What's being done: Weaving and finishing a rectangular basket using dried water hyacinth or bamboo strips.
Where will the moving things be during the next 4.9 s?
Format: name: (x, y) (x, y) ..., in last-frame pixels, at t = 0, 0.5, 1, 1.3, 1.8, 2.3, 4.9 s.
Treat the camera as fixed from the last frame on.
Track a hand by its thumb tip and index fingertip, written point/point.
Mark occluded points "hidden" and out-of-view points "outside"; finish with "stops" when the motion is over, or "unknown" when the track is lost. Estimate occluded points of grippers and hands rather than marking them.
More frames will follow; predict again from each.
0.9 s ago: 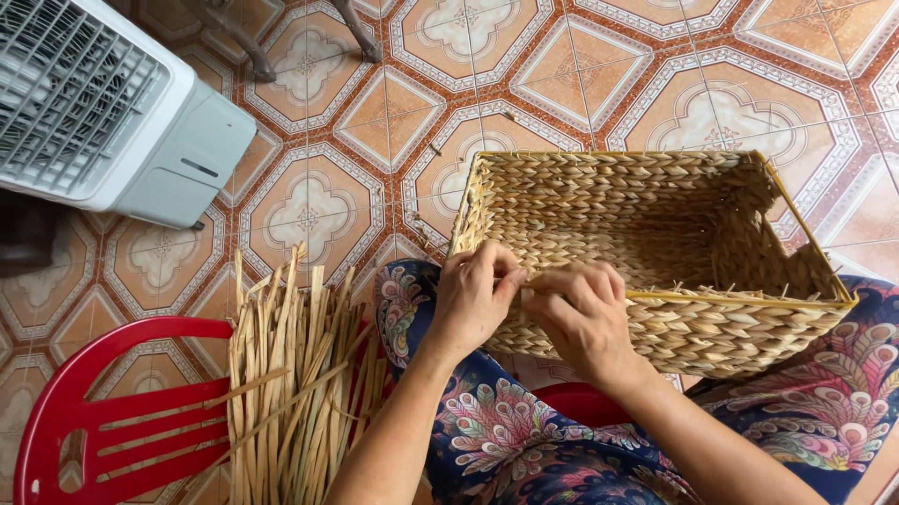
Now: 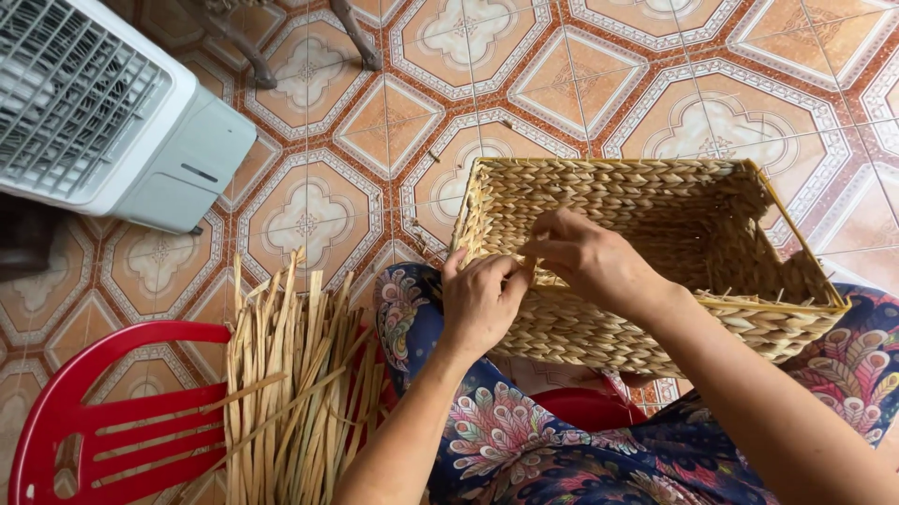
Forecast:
rectangular woven basket: (643, 264) (650, 262) (647, 262) (648, 261) (643, 264) (646, 267) (609, 280)
left hand: (527, 267)/(521, 277) (547, 298)/(530, 283) (542, 298)/(521, 269) (529, 285)/(523, 275) (527, 268)/(525, 276) (526, 289)/(532, 279) outside
right hand: (542, 256)/(524, 242) (553, 270)/(537, 260) (548, 274)/(544, 262) (559, 284)/(549, 278) (557, 311)/(541, 293) (553, 320)/(552, 310) unknown

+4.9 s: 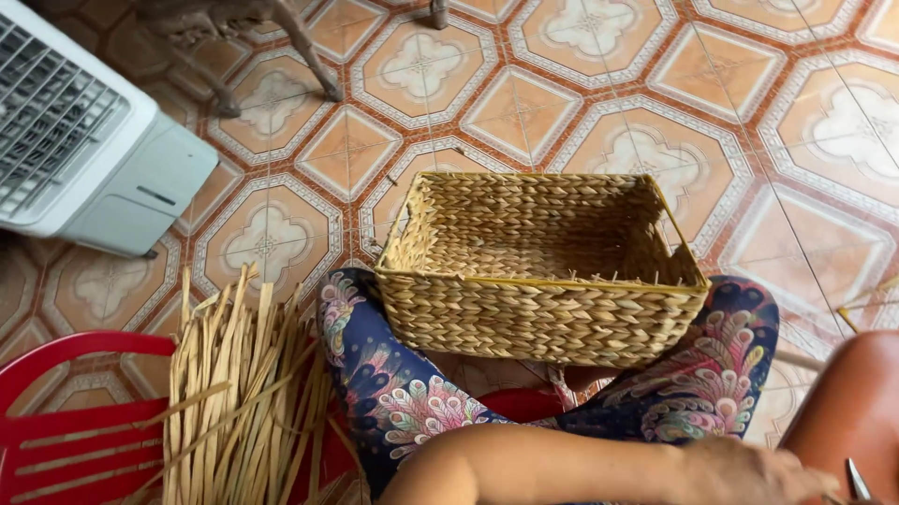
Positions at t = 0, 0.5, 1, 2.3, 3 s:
rectangular woven basket: (541, 267) (541, 267) (541, 267) (559, 241) (559, 240)
single dried hyacinth strip: hidden (796, 432) (636, 288) hidden (588, 316)
left hand: outside/(840, 474) (745, 388)/(739, 390) (489, 363)/(494, 366) (449, 254)/(450, 243) (450, 258)/(463, 258)

